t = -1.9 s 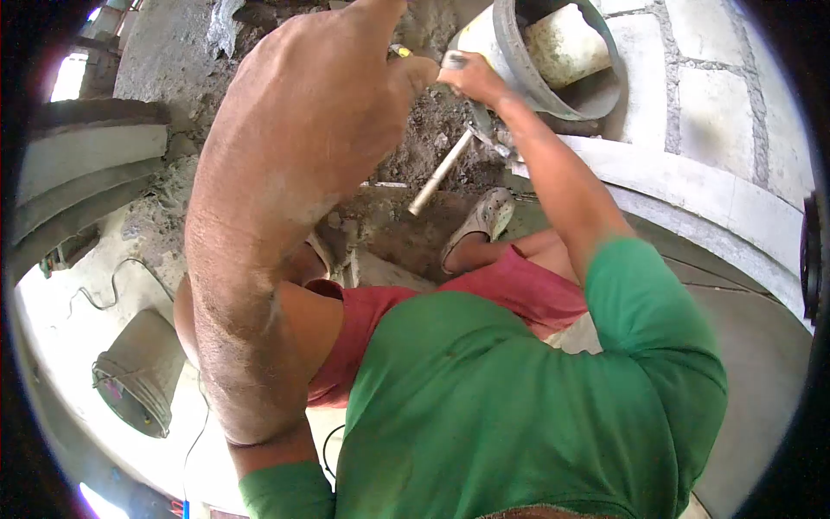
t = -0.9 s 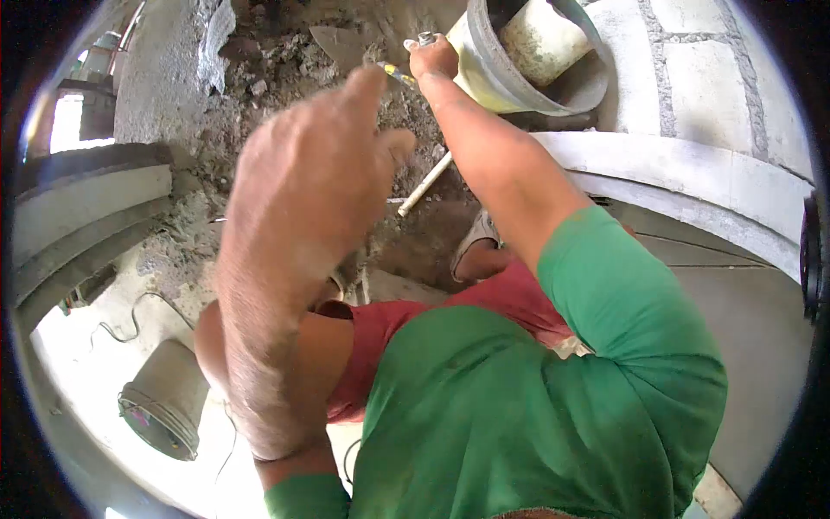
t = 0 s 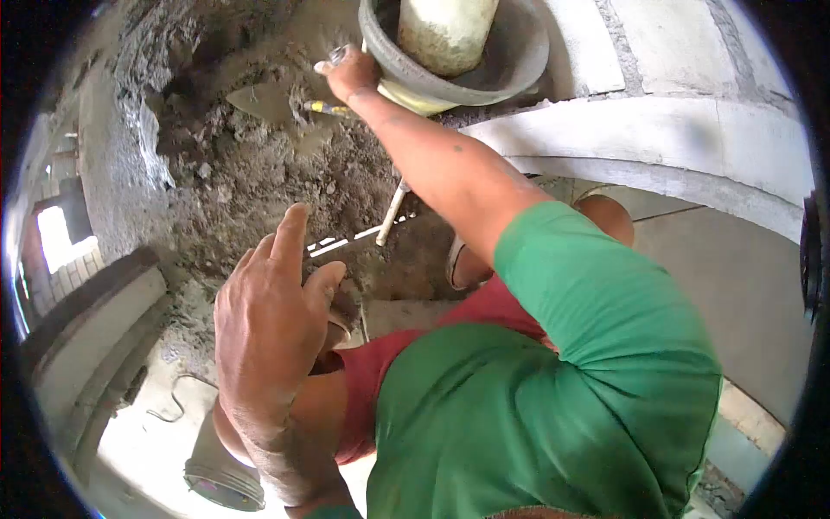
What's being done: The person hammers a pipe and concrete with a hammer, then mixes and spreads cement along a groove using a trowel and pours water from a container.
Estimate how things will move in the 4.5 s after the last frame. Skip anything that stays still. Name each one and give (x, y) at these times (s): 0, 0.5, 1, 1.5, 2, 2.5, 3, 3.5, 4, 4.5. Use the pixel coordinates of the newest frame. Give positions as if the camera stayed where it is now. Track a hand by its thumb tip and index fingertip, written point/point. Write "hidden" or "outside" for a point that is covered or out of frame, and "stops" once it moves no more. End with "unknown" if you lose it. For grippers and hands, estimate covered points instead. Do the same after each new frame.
claw hammer with wrapped grey handle: (340, 56) (319, 108) (334, 65) (353, 204) (493, 225) (482, 227) (445, 206) (386, 216) (473, 193) (465, 187)
short white pipe: (392, 213) (392, 213) (392, 213) (392, 213) (392, 213) (392, 213) (392, 213) (274, 193) (279, 201) (299, 231)
left hand: (328, 271)/(294, 213) (311, 261)/(281, 209) (325, 260)/(297, 210) (307, 270)/(276, 220) (308, 249)/(281, 192) (325, 222)/(296, 162) (282, 300)/(252, 250) (258, 262)/(237, 223) (275, 211)/(271, 214) (295, 215)/(277, 206)
right hand: (315, 67)/(339, 59) (313, 141)/(329, 139) (317, 82)/(328, 79) (348, 223)/(355, 203) (515, 255)/(506, 236) (469, 238)/(473, 234) (435, 193)/(435, 205) (373, 211)/(376, 217) (469, 214)/(485, 195) (461, 207)/(479, 191)

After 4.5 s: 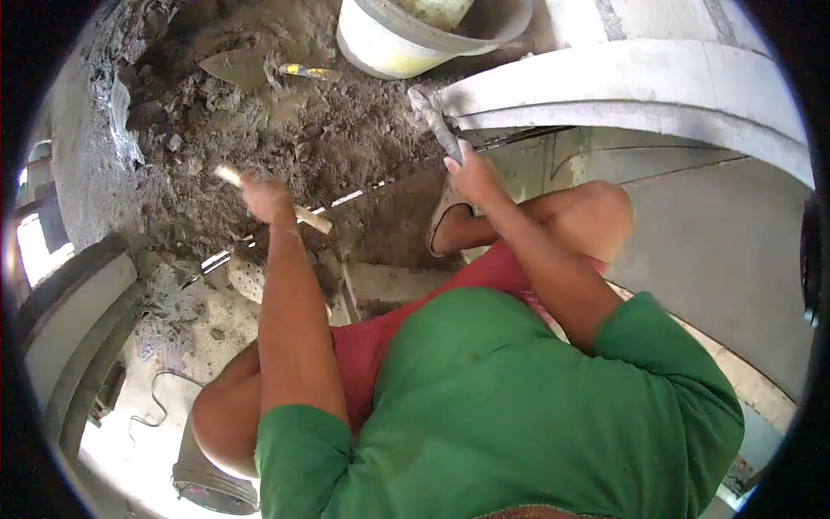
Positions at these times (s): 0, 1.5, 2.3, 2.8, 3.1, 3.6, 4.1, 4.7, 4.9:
claw hammer with wrapped grey handle: (449, 143) (440, 115) (386, 91) (396, 96) (435, 127) (423, 124) (394, 94) (418, 121) (372, 111)
short white pipe: (272, 199) (377, 146) (397, 157) (400, 159) (399, 158) (401, 159) (394, 159) (411, 161) (410, 160)
left hand: (269, 180)/(249, 172) (385, 144)/(382, 152) (407, 157)/(398, 160) (411, 160)/(403, 163) (412, 161)/(402, 161) (413, 161)/(402, 161) (403, 156)/(402, 163) (424, 159)/(421, 165) (420, 160)/(414, 166)
right hand: (446, 161)/(463, 147) (446, 130)/(449, 101) (395, 110)/(392, 78) (400, 110)/(405, 82) (435, 137)/(455, 120) (422, 134)/(441, 116) (396, 110)/(425, 99) (416, 130)/(439, 114) (379, 122)/(406, 110)

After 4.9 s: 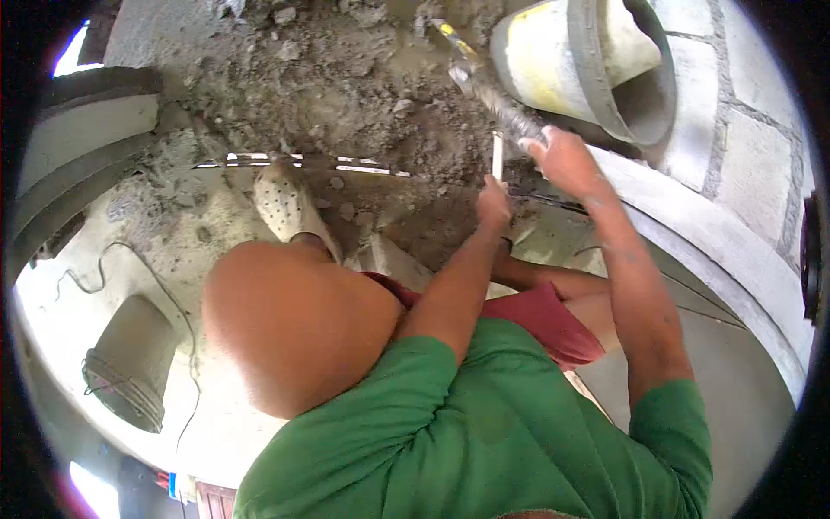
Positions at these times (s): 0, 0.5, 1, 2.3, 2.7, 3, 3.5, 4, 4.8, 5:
claw hammer with wrapped grey handle: (521, 126) (526, 136) (527, 147) (545, 93) (535, 133) (527, 82) (546, 106) (545, 128) (554, 71) (556, 70)
short white pipe: (497, 179) (493, 182) (494, 178) (487, 161) stops
left hand: (503, 184)/(493, 185) (502, 183)/(492, 181) (499, 179)/(491, 180) (497, 162)/(486, 163) (494, 155)/(488, 158) (497, 158)/(489, 160) (500, 162)/(491, 161) (497, 153)/(487, 152) (498, 161)/(487, 160) (497, 161)/(486, 161)
right hand: (525, 141)/(546, 145) (531, 155)/(546, 151) (530, 162)/(551, 162) (550, 113)/(558, 93) (545, 144)/(547, 125) (533, 92)/(534, 83) (545, 115)/(553, 116) (544, 135)/(557, 133) (550, 86)/(563, 81) (537, 90)/(564, 86)

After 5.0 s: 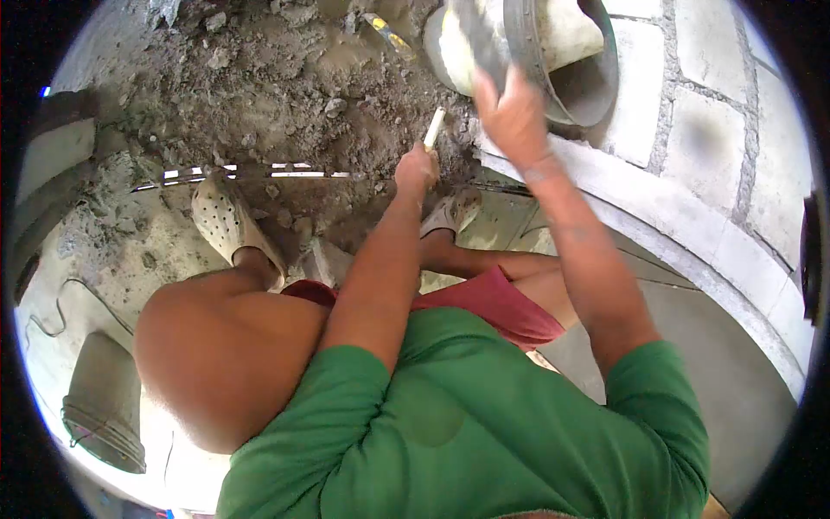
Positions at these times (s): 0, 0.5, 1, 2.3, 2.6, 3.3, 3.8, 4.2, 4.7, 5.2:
claw hammer with wrapped grey handle: (489, 58) (489, 73) (499, 100) (487, 138) (484, 87) (485, 116) (552, 52) (513, 96) (496, 146) (502, 156)
short white pipe: (424, 152) (407, 207) (432, 149) (425, 154) (435, 152) (431, 148) (447, 150) (432, 163) (439, 170) (438, 170)
left hand: (432, 153)/(422, 153) (420, 201)/(417, 222) (435, 144)/(428, 155) (429, 153)/(423, 166) (443, 147)/(431, 158) (440, 144)/(429, 154) (457, 148)/(443, 155) (437, 161)/(427, 167) (445, 169)/(435, 175) (448, 167)/(437, 171)
right hand: (469, 80)/(498, 74) (493, 96)/(510, 97) (501, 122)/(515, 130) (498, 152)/(508, 144) (491, 109)/(499, 106) (489, 131)/(505, 133) (527, 4)/outside (514, 120)/(521, 132) (498, 161)/(512, 166) (503, 180)/(514, 187)

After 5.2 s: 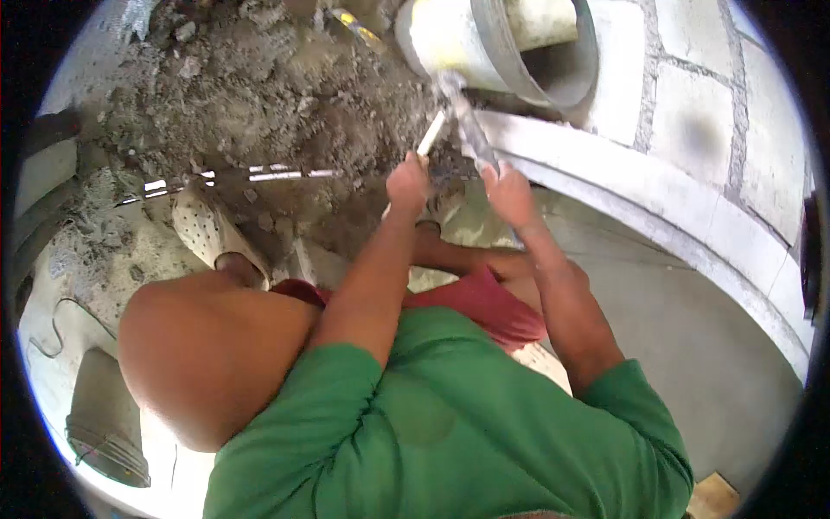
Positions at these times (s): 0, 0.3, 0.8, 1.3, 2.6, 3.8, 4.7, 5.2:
claw hammer with wrapped grey handle: (479, 143) (493, 151) (505, 141) (528, 134) (482, 113) (453, 71) (460, 103) (493, 125)
short white pipe: (416, 162) (416, 162) (416, 160) (416, 161) (406, 145) (409, 140) (409, 140) (394, 160)
left hand: (426, 158)/(415, 163) (426, 158)/(415, 163) (428, 156)/(415, 160) (427, 157)/(415, 161) (412, 142)/(403, 152) (417, 137)/(408, 146) (416, 136)/(407, 146) (402, 156)/(389, 165)
right hand: (481, 167)/(494, 174) (490, 168)/(504, 171) (491, 164)/(503, 171) (499, 149)/(510, 147) (488, 137)/(498, 157) (463, 85)/(469, 94) (458, 117)/(474, 121) (501, 143)/(505, 161)

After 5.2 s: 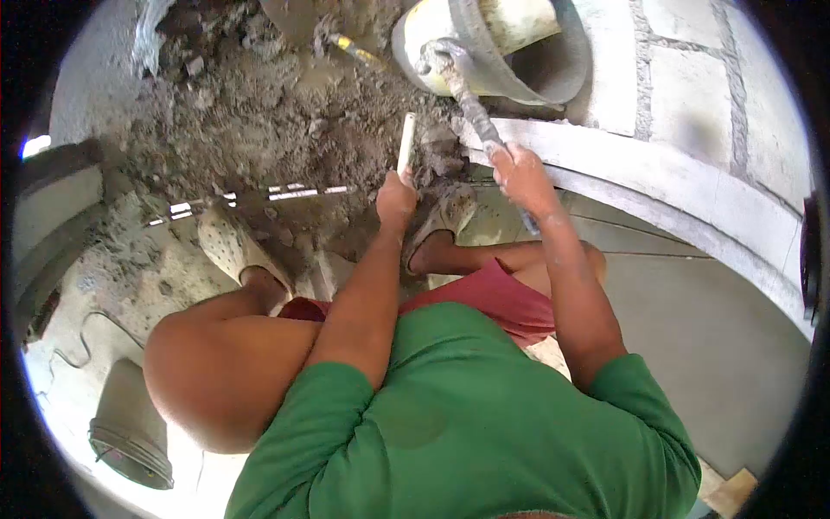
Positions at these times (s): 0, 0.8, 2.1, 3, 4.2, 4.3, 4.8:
claw hammer with wrapped grey handle: (485, 130) (453, 149) (394, 206) (439, 179) (467, 184) (462, 187) (523, 213)
short white pipe: (402, 173) (336, 18) outside outside hidden hidden (100, 51)
left hand: (409, 168)/(398, 178) (393, 7)/(326, 77) unknown
right hand: (494, 146)/(502, 163) (462, 173)/(470, 178) (423, 224)/(437, 213) (445, 195)/(455, 202) (475, 201)/(484, 207) (478, 203)/(487, 208) (535, 228)/(543, 236)

